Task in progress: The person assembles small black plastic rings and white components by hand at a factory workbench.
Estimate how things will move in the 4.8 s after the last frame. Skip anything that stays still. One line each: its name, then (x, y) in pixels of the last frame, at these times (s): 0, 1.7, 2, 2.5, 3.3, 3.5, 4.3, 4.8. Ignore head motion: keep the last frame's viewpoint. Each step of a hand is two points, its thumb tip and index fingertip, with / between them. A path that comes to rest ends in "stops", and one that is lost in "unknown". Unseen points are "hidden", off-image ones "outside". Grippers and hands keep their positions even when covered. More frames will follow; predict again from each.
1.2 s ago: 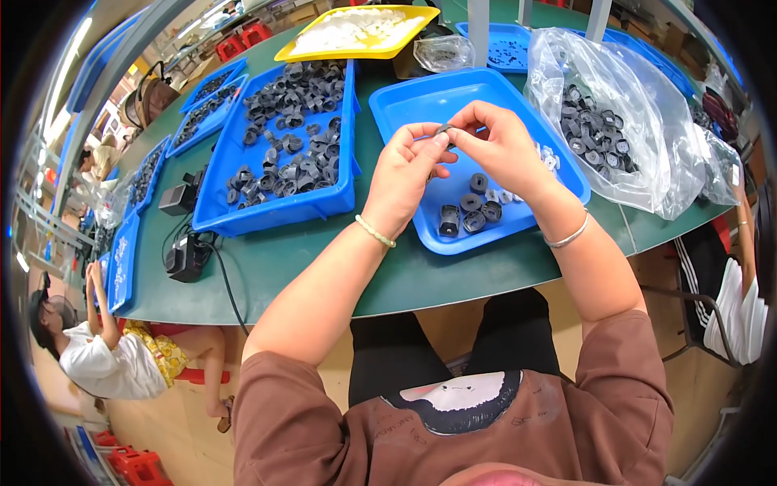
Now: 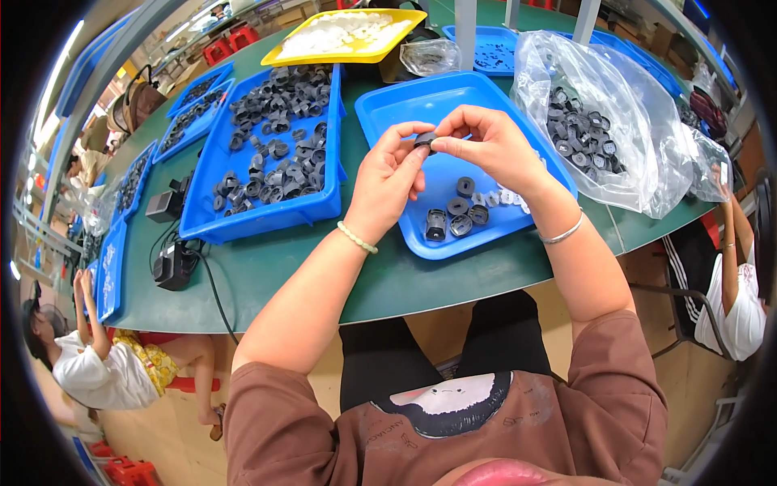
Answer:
black plastic ring: (425, 141) (559, 98) hidden hidden hidden hidden hidden hidden
black plastic ring: hidden (397, 173) (406, 187) (425, 194) (432, 150) (428, 143) (438, 145) (436, 139)
small white plastic insert: hidden hidden hidden (500, 186) (449, 138) (446, 130) (440, 137) hidden
left hand: (425, 151)/(428, 129) (405, 145)/(412, 120) (398, 159)/(405, 119) (424, 197)/(436, 182) (439, 167)/(434, 139) (434, 159)/(429, 131) (435, 159)/(432, 135) (430, 151)/(430, 127)
right hand: (438, 146)/(438, 137) (538, 98)/(538, 81) (494, 165)/(488, 151) (501, 185)/(503, 176) (454, 145)/(445, 137) (454, 132)/(445, 125) (450, 141)/(446, 129) (443, 135)/(447, 134)

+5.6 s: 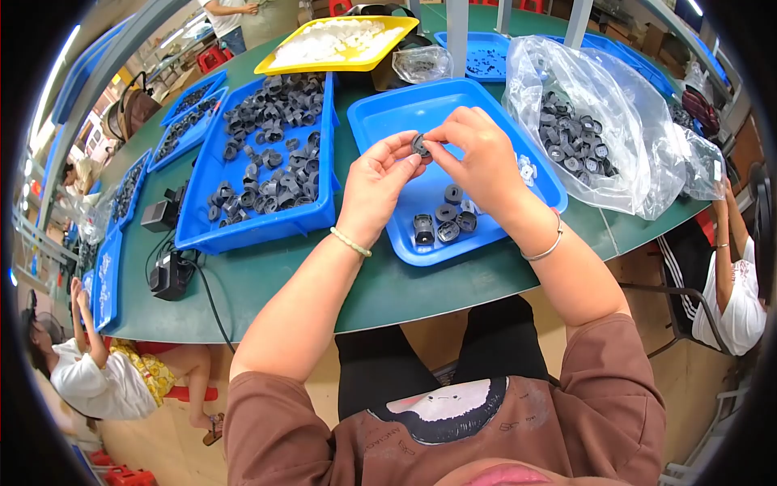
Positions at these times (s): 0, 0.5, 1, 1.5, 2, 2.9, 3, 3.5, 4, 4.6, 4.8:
black plastic ring: (420, 146) (419, 148) (422, 155) (423, 168) (416, 152) (423, 147) (422, 149) (443, 139) hidden hidden hidden
black plastic ring: (453, 194) (453, 194) (453, 194) (453, 194) (453, 194) (453, 194) (453, 194) (453, 194) (441, 208) (422, 146) (427, 148)
small white plastic insert: hidden hidden hidden hidden hidden hidden hidden hidden hidden (459, 146) (438, 141)
left hand: (417, 158)/(417, 137) (418, 154)/(421, 139) (422, 158)/(425, 147) (422, 176)/(424, 161) (419, 159)/(418, 143) (418, 153)/(422, 137) (418, 154)/(420, 142) (438, 170)/(434, 142) (444, 217)/(456, 206) (419, 152)/(427, 131) (417, 149)/(431, 134)
right hand: (433, 147)/(439, 143) (429, 150)/(432, 143) (431, 160)/(435, 157) (435, 172)/(439, 161) (434, 152)/(427, 147) (438, 141)/(435, 138) (437, 137)/(431, 136) (464, 132)/(460, 122) (502, 152)/(497, 141) (466, 153)/(464, 144) (445, 140)/(442, 134)

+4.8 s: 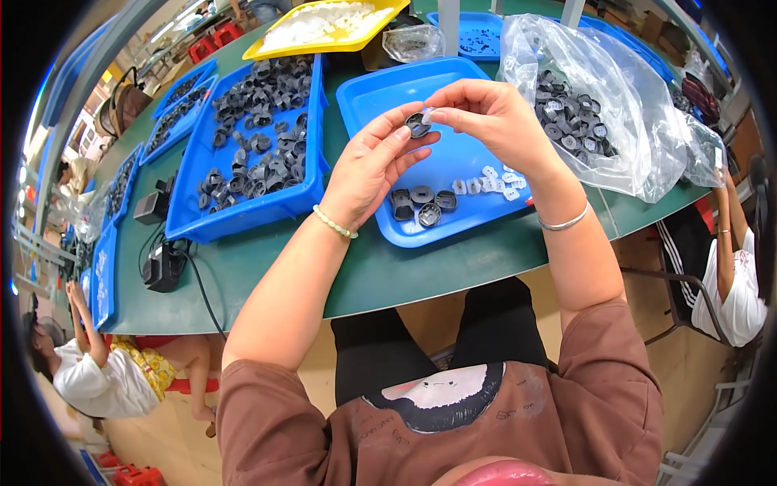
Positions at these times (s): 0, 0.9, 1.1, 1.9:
left hand: (405, 125)/(421, 110) (422, 142)/(415, 115) stops
right hand: (436, 115)/(432, 109) (432, 117)/(436, 120) (429, 118)/(436, 123) (425, 124)/(435, 128)

